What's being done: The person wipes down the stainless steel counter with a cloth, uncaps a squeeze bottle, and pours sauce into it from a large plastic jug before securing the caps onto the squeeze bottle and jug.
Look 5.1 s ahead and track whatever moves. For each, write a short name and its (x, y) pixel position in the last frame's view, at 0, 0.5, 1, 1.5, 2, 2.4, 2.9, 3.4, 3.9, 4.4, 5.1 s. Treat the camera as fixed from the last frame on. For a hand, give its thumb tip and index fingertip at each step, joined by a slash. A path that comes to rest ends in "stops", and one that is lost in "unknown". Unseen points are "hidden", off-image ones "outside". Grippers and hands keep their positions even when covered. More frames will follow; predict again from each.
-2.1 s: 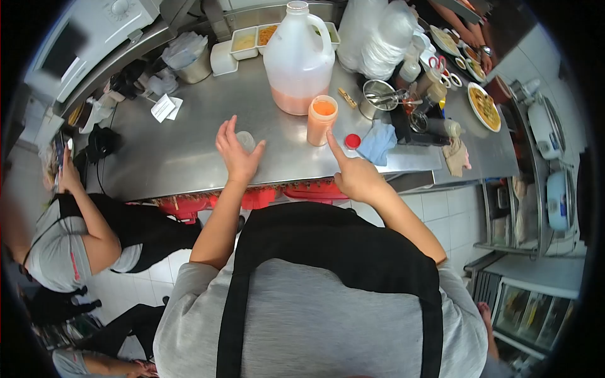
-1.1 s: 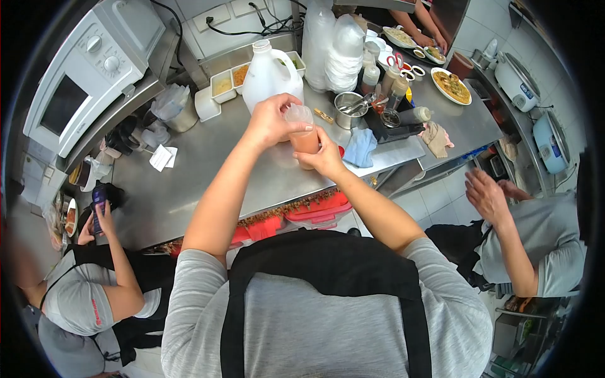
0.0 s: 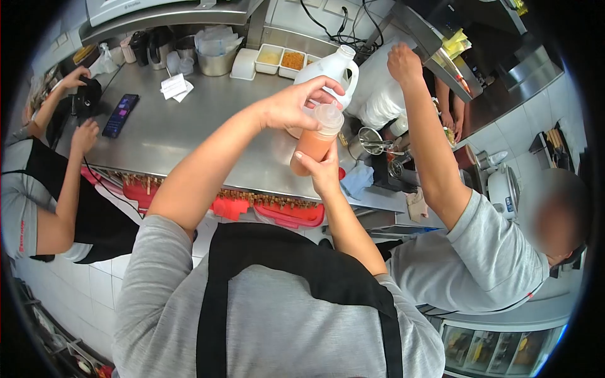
squeeze bottle of orange sauce: (313, 147) (317, 147) (318, 144) (324, 148) (332, 146) (341, 147) (344, 165) (359, 146) (371, 162) (375, 155) (377, 182)
translucent nozzle cap: (327, 118) (331, 117) (332, 115) (340, 119) (347, 118) (356, 125) (372, 146) (379, 120) (398, 136) (387, 135) (404, 160)
left hand: (318, 129)/(341, 94) (325, 128)/(337, 89) (326, 125)/(344, 89) (331, 124)/(337, 87) (352, 140)/(352, 102) (348, 134)/(351, 98) (363, 166)/(389, 133) (377, 118)/(375, 106) (394, 162)/(406, 144) (394, 154)/(387, 118) (378, 174)/(411, 162)
right hand: (298, 154)/(319, 129) (299, 154)/(320, 131) (301, 155)/(322, 128) (306, 156)/(328, 132) (311, 155)/(335, 134) (314, 157)/(340, 135) (319, 183)/(329, 146) (332, 149)/(363, 132) (346, 182)/(350, 144) (344, 162)/(371, 139) (347, 209)/(345, 163)

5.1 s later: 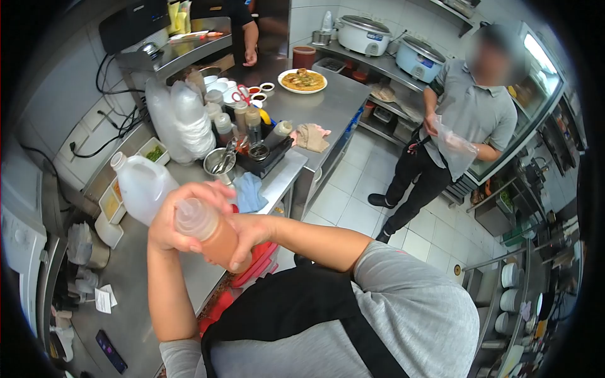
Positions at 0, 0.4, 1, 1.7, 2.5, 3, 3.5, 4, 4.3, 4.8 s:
squeeze bottle of orange sauce: (216, 239) (208, 196) (207, 212) (224, 216) (235, 223) (209, 202) (231, 212) (239, 147) (243, 195) (307, 140)
translucent nozzle cap: (195, 217) (191, 184) (181, 189) (198, 181) (206, 195) (185, 186) (202, 176) (220, 96) (234, 154) (304, 123)
left hand: (198, 251)/(213, 190) (214, 187)/(184, 164) (188, 208)/(185, 147) (206, 203)/(224, 157) (224, 227)/(233, 184) (214, 188)/(196, 169) (222, 196)/(227, 163) (252, 108)/(237, 87) (262, 169)/(247, 143) (286, 121)/(275, 98)
right hand: (235, 268)/(197, 242) (202, 216)/(205, 182) (213, 241)/(192, 201) (240, 238)/(203, 215) (248, 253)/(215, 225) (202, 222)/(208, 182) (252, 230)/(206, 213) (233, 190)/(239, 136) (253, 237)/(228, 197) (306, 154)/(291, 134)

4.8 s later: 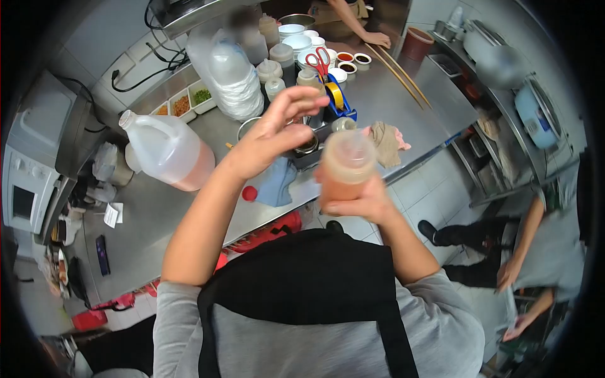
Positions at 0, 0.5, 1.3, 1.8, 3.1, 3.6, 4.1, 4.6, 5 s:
squeeze bottle of orange sauce: (343, 181) (382, 62) (292, 71) (288, 75) stops
translucent nozzle cap: (351, 154) (386, 40) (294, 52) (291, 64) stops
red jug cap: (250, 194) (250, 194) (248, 194) (198, 196) (129, 118) (132, 115) stops
left hand: (314, 148)/(320, 98) (335, 119)/(329, 96) (257, 210)/(245, 192) (204, 198)/(197, 180) (119, 130)/(121, 114) (118, 136)/(121, 118) (117, 140)/(124, 114) (121, 129)/(124, 117) (126, 130)/(130, 114)
right hand: (328, 203)/(328, 158) (377, 64)/(379, 46) (302, 68)/(285, 53) (329, 52)/(312, 35) (145, 143)/(150, 123) stops

